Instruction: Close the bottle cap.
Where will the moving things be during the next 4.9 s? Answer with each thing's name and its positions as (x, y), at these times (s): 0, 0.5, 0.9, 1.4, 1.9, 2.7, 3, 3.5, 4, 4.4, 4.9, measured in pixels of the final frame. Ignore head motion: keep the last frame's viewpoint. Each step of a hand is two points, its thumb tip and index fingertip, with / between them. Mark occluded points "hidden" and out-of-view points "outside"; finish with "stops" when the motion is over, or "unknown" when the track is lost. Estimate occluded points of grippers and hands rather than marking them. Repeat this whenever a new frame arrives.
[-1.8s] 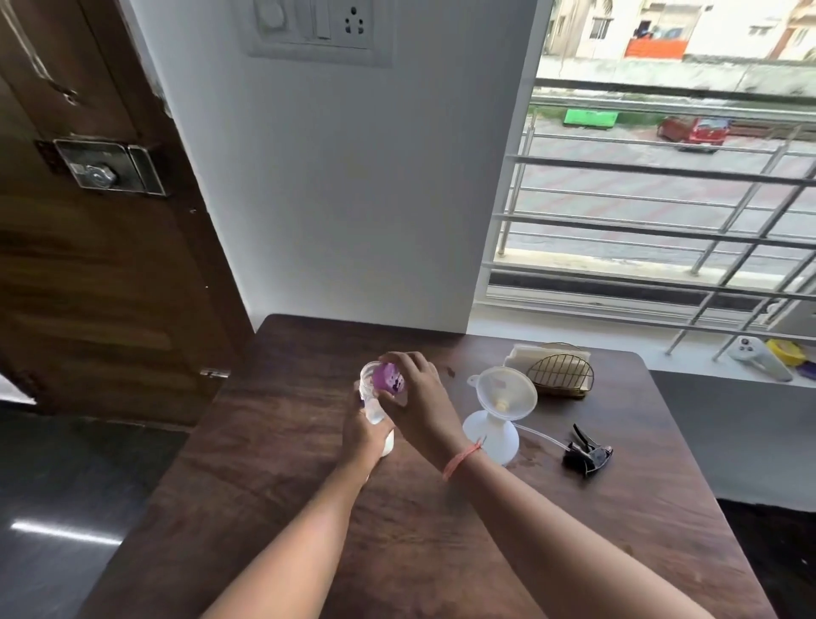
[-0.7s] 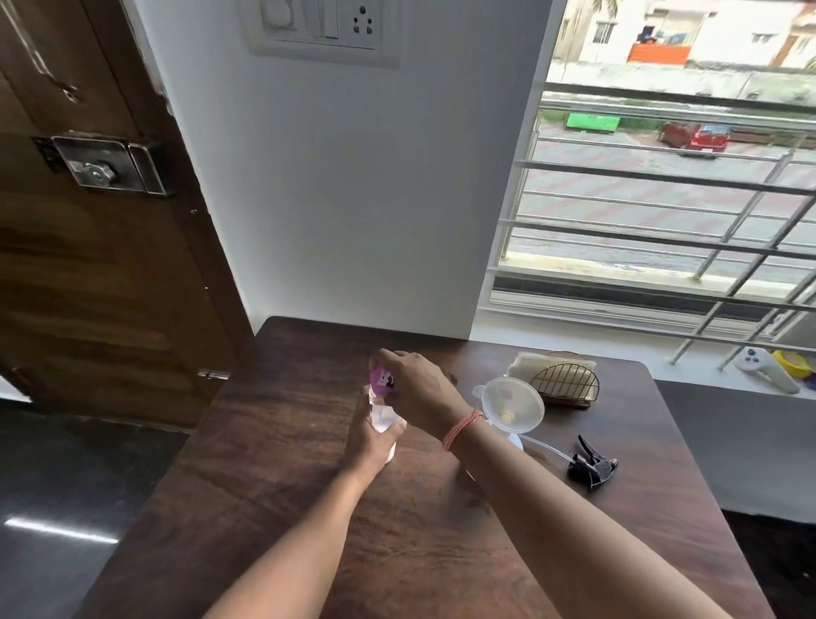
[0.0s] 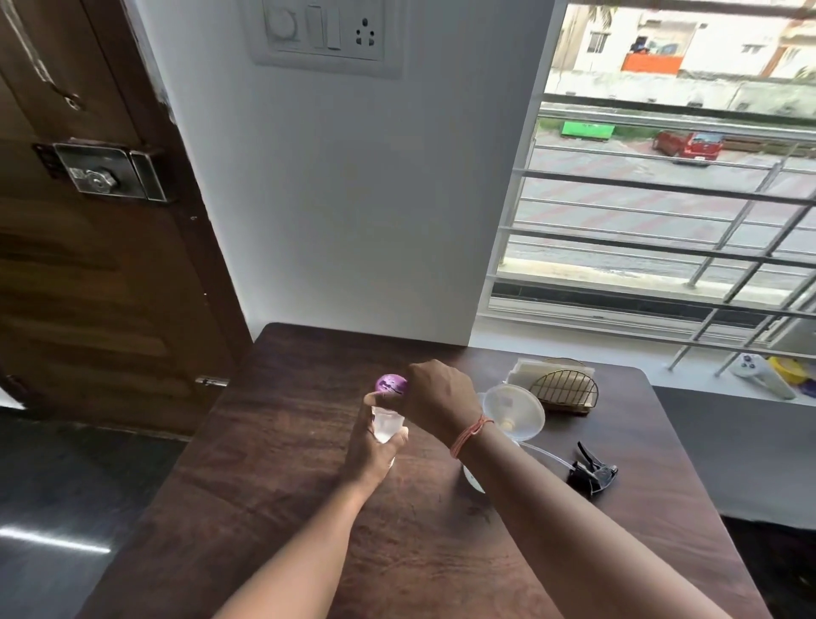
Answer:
clear water bottle: (386, 426) (378, 430) (382, 428) (382, 429) (378, 427) (381, 428) (380, 427) (404, 432) (385, 427) (378, 428) (353, 348)
purple bottle cap: (391, 385) (377, 391) (382, 393) (382, 391) (377, 388) (379, 390) (380, 391) (404, 394) (390, 390) (375, 380) (348, 311)
left hand: (401, 438)/(389, 410) (399, 436)/(378, 411) (404, 431)/(386, 417) (406, 429)/(388, 412) (402, 430)/(384, 412) (403, 430)/(385, 411) (406, 429)/(388, 412) (418, 442)/(415, 404) (404, 433)/(393, 402) (395, 448)/(369, 409) (367, 365)/(346, 343)
right hand: (368, 397)/(419, 397) (378, 407)/(369, 377) (391, 407)/(365, 382) (396, 405)/(362, 381) (379, 411)/(357, 381) (376, 357)/(411, 381) (393, 342)/(400, 336) (394, 402)/(401, 387) (383, 406)/(382, 368) (372, 402)/(381, 360) (385, 424)/(391, 408)

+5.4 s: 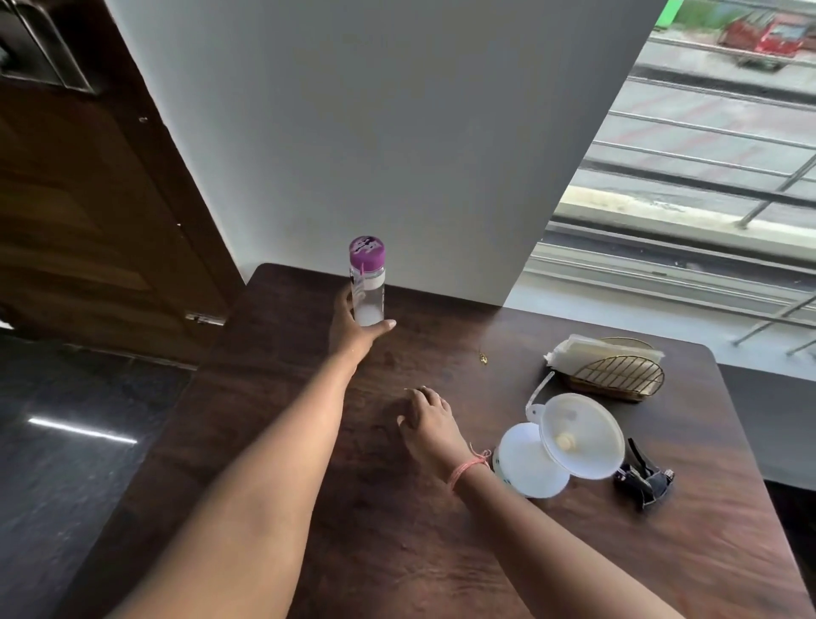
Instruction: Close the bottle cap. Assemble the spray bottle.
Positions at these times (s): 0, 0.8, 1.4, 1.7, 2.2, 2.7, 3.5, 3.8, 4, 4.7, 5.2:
white plastic funnel: (580, 437) (559, 421) (584, 416) (602, 423) (525, 474) (512, 455) stops
white spray bottle body: (529, 462) (538, 474) (544, 467) (519, 458) (478, 445) (478, 436) (476, 450) stops
black spray head with tube: (644, 480) (644, 480) (644, 480) (644, 480) (644, 480) (670, 494) (571, 421) (604, 470) (608, 473) (622, 461) (659, 471)
left hand: (396, 325)/(354, 289) (551, 475)/(532, 420) (558, 466)/(542, 433) (527, 454)/(512, 422) (483, 442)/(465, 407) (490, 436)/(466, 413) (512, 398)/(476, 345) (488, 355)/(476, 295) (464, 340)/(483, 332) (474, 373)/(484, 363) (485, 386)/(490, 379)
right hand: (404, 417)/(408, 390) (521, 449)/(545, 386) (556, 429)/(571, 384) (584, 410)/(601, 375) (513, 455)/(534, 452) (598, 463)/(609, 447) (540, 382)/(533, 387) (540, 412)/(523, 413) (543, 407)/(524, 409) (574, 391)/(560, 396) (588, 405)/(580, 413)

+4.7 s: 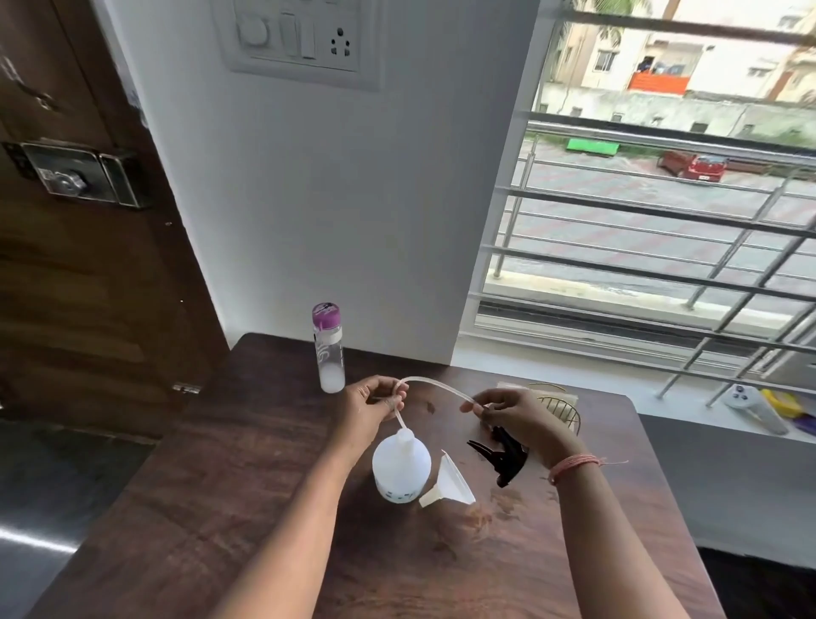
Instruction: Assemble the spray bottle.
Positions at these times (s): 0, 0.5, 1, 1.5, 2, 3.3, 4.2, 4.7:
white spray bottle body: (402, 467) (402, 467) (405, 470) (395, 461) (387, 446) (382, 436) (391, 445) (383, 456)
black spray head with tube: (504, 457) (528, 461) (499, 432) (405, 427) (352, 349) (355, 356) (360, 377) (346, 395)
left hand: (399, 399)/(404, 389) (405, 407)/(409, 401) (417, 454)/(422, 430) (399, 431)/(405, 413) (384, 409)/(390, 417) (389, 410)/(385, 395) (402, 445)/(385, 409) (403, 457)/(377, 419)
right hand: (473, 409)/(463, 413) (485, 420)/(476, 425) (496, 437)/(494, 442) (409, 417)/(401, 407) (386, 355)/(375, 368) (371, 392)/(388, 387) (381, 418)/(394, 414) (373, 430)/(382, 421)

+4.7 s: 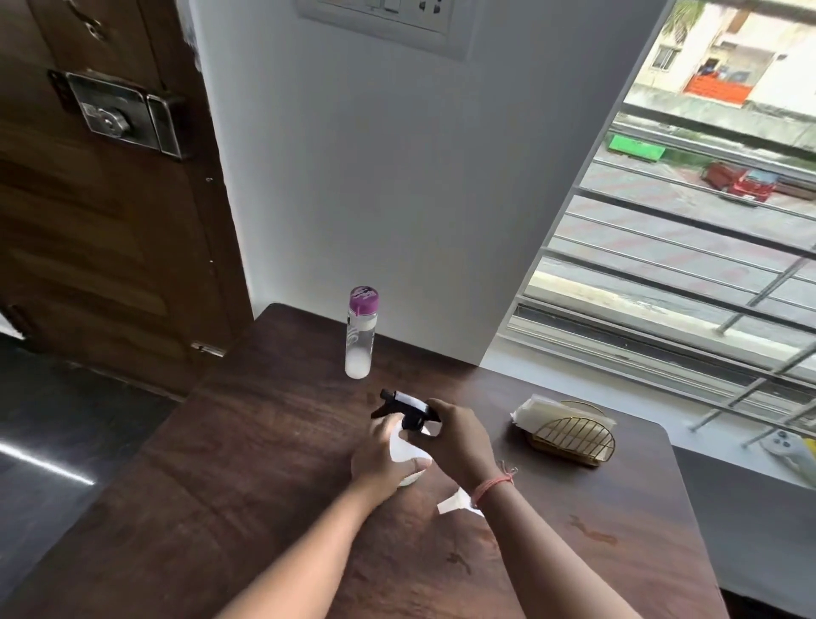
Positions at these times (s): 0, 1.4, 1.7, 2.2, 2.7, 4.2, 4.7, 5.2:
white plastic funnel: (460, 502) (460, 502) (460, 502) (460, 502) (460, 502) (488, 415) (472, 412) (478, 404)
white spray bottle body: (407, 456) outside outside outside outside (429, 386) stops
black spray head with tube: (407, 410) (379, 526) (395, 614) outside outside (436, 337) (431, 349) (431, 347)
left hand: (428, 461)/(403, 416) outside/(401, 522) (300, 555)/(292, 528) (373, 559)/(378, 551) (454, 533)/(461, 525) (444, 414)/(414, 370) (436, 420)/(396, 375) (440, 414)/(408, 388)
right hand: (404, 431)/(414, 422) (343, 540)/(363, 537) outside outside outside (488, 423)/(493, 413) (474, 461)/(468, 450) (498, 421)/(493, 411)

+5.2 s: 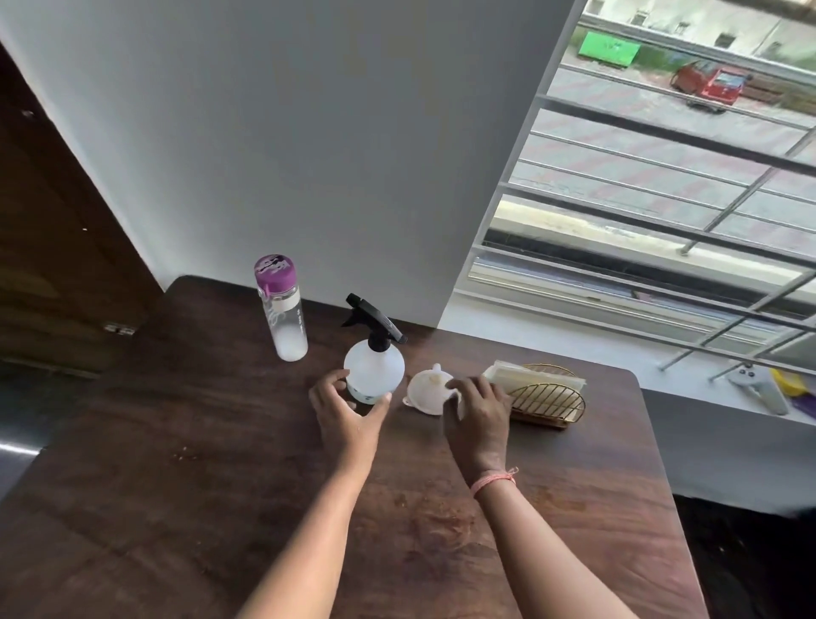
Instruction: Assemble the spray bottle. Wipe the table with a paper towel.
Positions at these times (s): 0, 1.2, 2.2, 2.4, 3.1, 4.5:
white paper towel: hidden (500, 374) (506, 369) (507, 368) (500, 357) (509, 345)
left hand: (389, 400)/(349, 373) (500, 391)/(502, 365) (493, 359)/(500, 349) (497, 357)/(499, 359) (484, 336)/(480, 336) (473, 306)/(472, 311)
right hand: (457, 399)/(452, 388) (510, 363)/(507, 365) (522, 363)/(518, 360) (521, 362)/(518, 359) (525, 366)/(523, 360) (534, 370)/(529, 377)

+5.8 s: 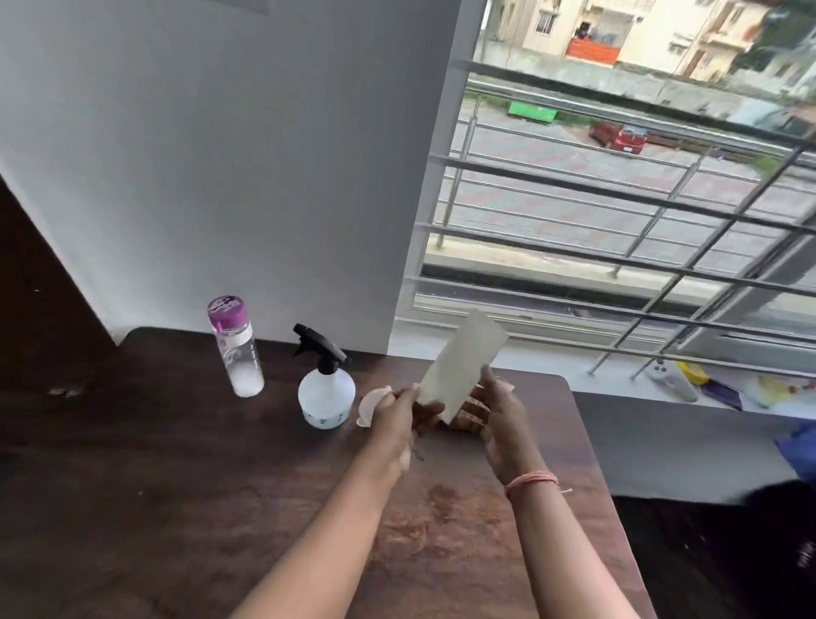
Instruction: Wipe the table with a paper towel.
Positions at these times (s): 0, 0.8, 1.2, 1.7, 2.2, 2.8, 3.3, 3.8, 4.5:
white paper towel: (462, 365) (410, 496) (509, 470) (458, 443) (465, 447) (451, 457) (465, 467) (472, 481) (524, 482)
left hand: (417, 385)/(421, 388) (393, 456)/(398, 450) (380, 429)/(400, 417) (398, 403)/(415, 406) (393, 400)/(418, 399) (397, 408)/(416, 400) (398, 413)/(419, 400) (409, 405)/(423, 395) (405, 411)/(422, 403)
right hand: (481, 368)/(464, 376) (407, 548)/(396, 513) (497, 513)/(496, 483) (443, 491)/(449, 456) (461, 481)/(460, 454) (447, 500)/(446, 468) (476, 505)/(463, 489) (487, 499)/(476, 484) (533, 501)/(521, 488)

